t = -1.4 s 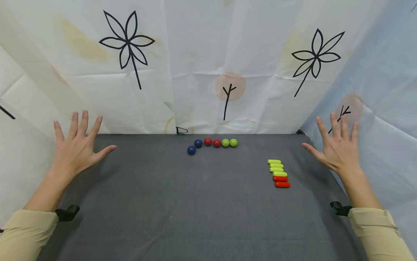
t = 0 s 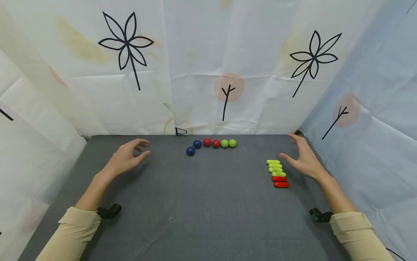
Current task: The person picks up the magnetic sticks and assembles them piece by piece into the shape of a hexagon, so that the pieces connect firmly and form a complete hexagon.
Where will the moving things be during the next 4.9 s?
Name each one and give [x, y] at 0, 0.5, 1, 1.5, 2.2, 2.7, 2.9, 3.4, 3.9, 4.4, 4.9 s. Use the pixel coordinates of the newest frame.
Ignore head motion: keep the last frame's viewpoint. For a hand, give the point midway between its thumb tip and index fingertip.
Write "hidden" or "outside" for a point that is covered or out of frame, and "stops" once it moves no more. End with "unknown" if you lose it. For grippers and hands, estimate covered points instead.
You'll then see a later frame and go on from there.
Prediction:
blue magnetic ball: [190, 151] [190, 151] [190, 151] [191, 151] [191, 157] [193, 174] [191, 182] [188, 197] stops
neon yellow magnetic stick: [273, 162] [273, 162] [273, 162] [273, 162] [273, 162] [273, 162] [273, 162] [273, 162] [273, 161] [264, 157] [238, 165]
left hand: [146, 149] [167, 152] [181, 153] [188, 150] [190, 156] [192, 175] [190, 184] [187, 198] stops
right hand: [284, 145] [278, 148] [274, 150] [274, 151] [275, 151] [276, 154] [276, 156] [274, 159] [274, 161] [267, 156] [241, 164]

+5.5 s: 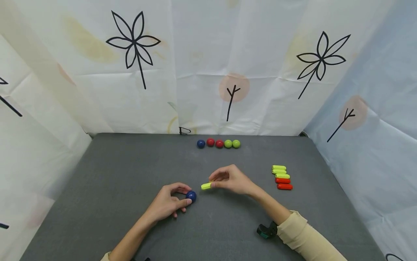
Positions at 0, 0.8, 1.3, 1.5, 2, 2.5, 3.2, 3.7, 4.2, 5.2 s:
blue magnetic ball: [191, 196] [187, 196] [185, 196] [184, 196] [184, 196] [183, 196] [183, 196] [183, 196] [182, 196] hidden
blue magnetic ball: [201, 144] [201, 144] [201, 144] [201, 144] [201, 144] [199, 148] [203, 157] [207, 181] [206, 188] [202, 190]
neon yellow magnetic stick: [208, 186] [198, 193] [198, 193] [197, 193] [197, 193] [196, 193] [196, 193] [196, 193] [195, 193] [191, 194]
left hand: [191, 197] [195, 195] [194, 195] [194, 195] [194, 196] [193, 196] [194, 195] [194, 195] [195, 194] [203, 191]
right hand: [210, 184] [199, 191] [199, 176] [200, 157] [197, 142] [196, 147] [201, 157] [205, 182] [204, 189] [212, 183]

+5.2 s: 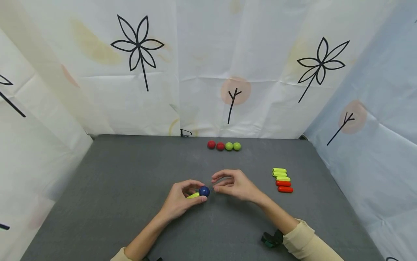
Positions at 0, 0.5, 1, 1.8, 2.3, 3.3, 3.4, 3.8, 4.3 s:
blue magnetic ball: [204, 191] [204, 192] [204, 192] [204, 191] [204, 192] [203, 191] [203, 191] [199, 192] [194, 191]
neon yellow magnetic stick: [280, 170] [280, 170] [280, 170] [276, 165] [254, 164] [215, 188] [215, 187] [211, 188] [206, 189]
right hand: [214, 185] [253, 167] [280, 169] [278, 165] [257, 164] [217, 186] [216, 186] [213, 187] [209, 184]

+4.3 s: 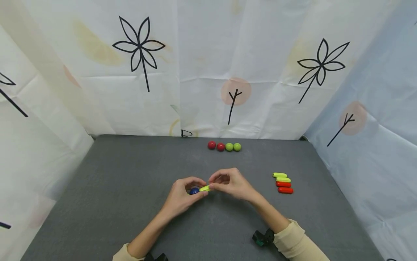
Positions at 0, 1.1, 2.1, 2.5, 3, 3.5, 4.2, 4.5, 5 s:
red magnetic ball: [212, 146] [211, 145] [209, 148] [215, 161] [221, 181] [221, 187] [215, 190] stops
right hand: [209, 185] [210, 142] [208, 148] [214, 162] [222, 182] [220, 188] [217, 189] [218, 189] [249, 172]

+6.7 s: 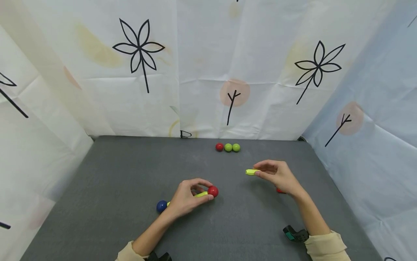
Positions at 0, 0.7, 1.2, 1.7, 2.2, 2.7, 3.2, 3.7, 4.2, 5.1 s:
blue magnetic ball: [162, 207] [161, 207] [157, 209] [155, 208] [155, 209] [154, 209] [154, 209] [154, 209] [154, 209] [146, 207]
red magnetic ball: [213, 191] [212, 190] [207, 191] [205, 192] [205, 192] [205, 192] [204, 192] [205, 193] [205, 192] [200, 192]
red magnetic ball: [219, 147] [219, 147] [219, 147] [219, 147] [219, 147] [219, 147] [217, 147] [221, 158] [230, 179] [225, 192]
neon yellow magnetic stick: [169, 204] [168, 204] [167, 206] [167, 205] [166, 206] [166, 206] [166, 206] [166, 206] [166, 206] [160, 204]
neon yellow magnetic stick: [201, 194] [200, 193] [199, 194] [197, 195] [197, 195] [197, 195] [197, 195] [198, 195] [197, 195] [185, 198]
neon yellow magnetic stick: [253, 172] [224, 187] [220, 188] [219, 189] [218, 189] [218, 190] [218, 190] [218, 191] [218, 190] [212, 192]
right hand: [255, 173] [223, 188] [219, 188] [219, 174] [219, 148] [218, 145] [216, 147] [220, 159] [229, 180] [224, 193]

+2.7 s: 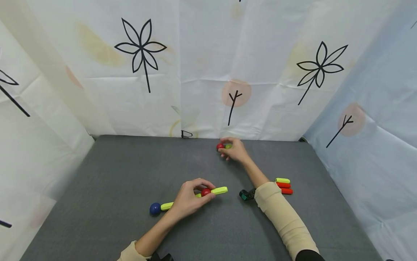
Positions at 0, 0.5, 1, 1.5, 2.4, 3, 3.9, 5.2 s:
blue magnetic ball: [155, 209] [155, 209] [155, 210] [155, 209] [147, 207] [144, 203] stops
red magnetic ball: [220, 147] [218, 148] [222, 159] [231, 179] [226, 193] [223, 193] stops
neon yellow magnetic stick: [167, 206] [167, 206] [167, 207] [167, 206] [161, 205] [158, 202] stops
neon yellow magnetic stick: [198, 195] [198, 195] [199, 196] [198, 195] [186, 198] [178, 200] stops
neon yellow magnetic stick: [220, 191] [219, 191] [220, 191] [219, 191] [213, 192] stops
neon yellow magnetic stick: [283, 181] [283, 181] [283, 181] [283, 181] [283, 181] [283, 181] [281, 180] [258, 178]
right hand: [219, 146] [217, 147] [221, 160] [230, 181] [225, 193] [222, 193] [278, 176] [260, 178]

